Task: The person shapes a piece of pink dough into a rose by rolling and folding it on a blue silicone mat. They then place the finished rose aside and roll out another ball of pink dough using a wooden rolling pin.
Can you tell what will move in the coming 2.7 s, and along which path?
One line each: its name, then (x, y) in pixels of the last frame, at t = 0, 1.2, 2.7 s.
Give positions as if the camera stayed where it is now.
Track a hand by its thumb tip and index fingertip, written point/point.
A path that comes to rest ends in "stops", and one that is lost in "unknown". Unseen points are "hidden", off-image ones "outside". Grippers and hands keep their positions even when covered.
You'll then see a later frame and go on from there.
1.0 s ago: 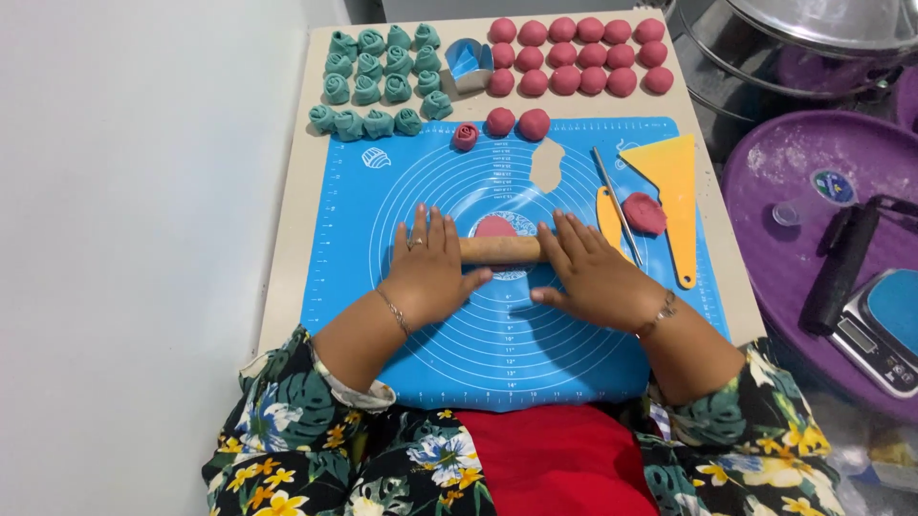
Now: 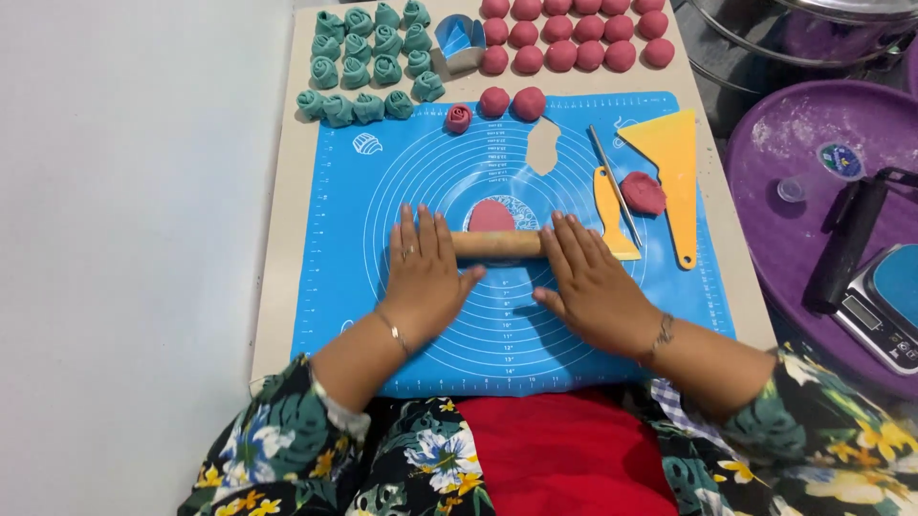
wooden rolling pin: (498, 245) (494, 226) (490, 220)
left hand: (483, 267)/(438, 219) (471, 233)/(437, 193) (462, 219)/(422, 181)
right hand: (530, 288)/(542, 233) (518, 238)/(532, 191) (521, 223)/(522, 181)

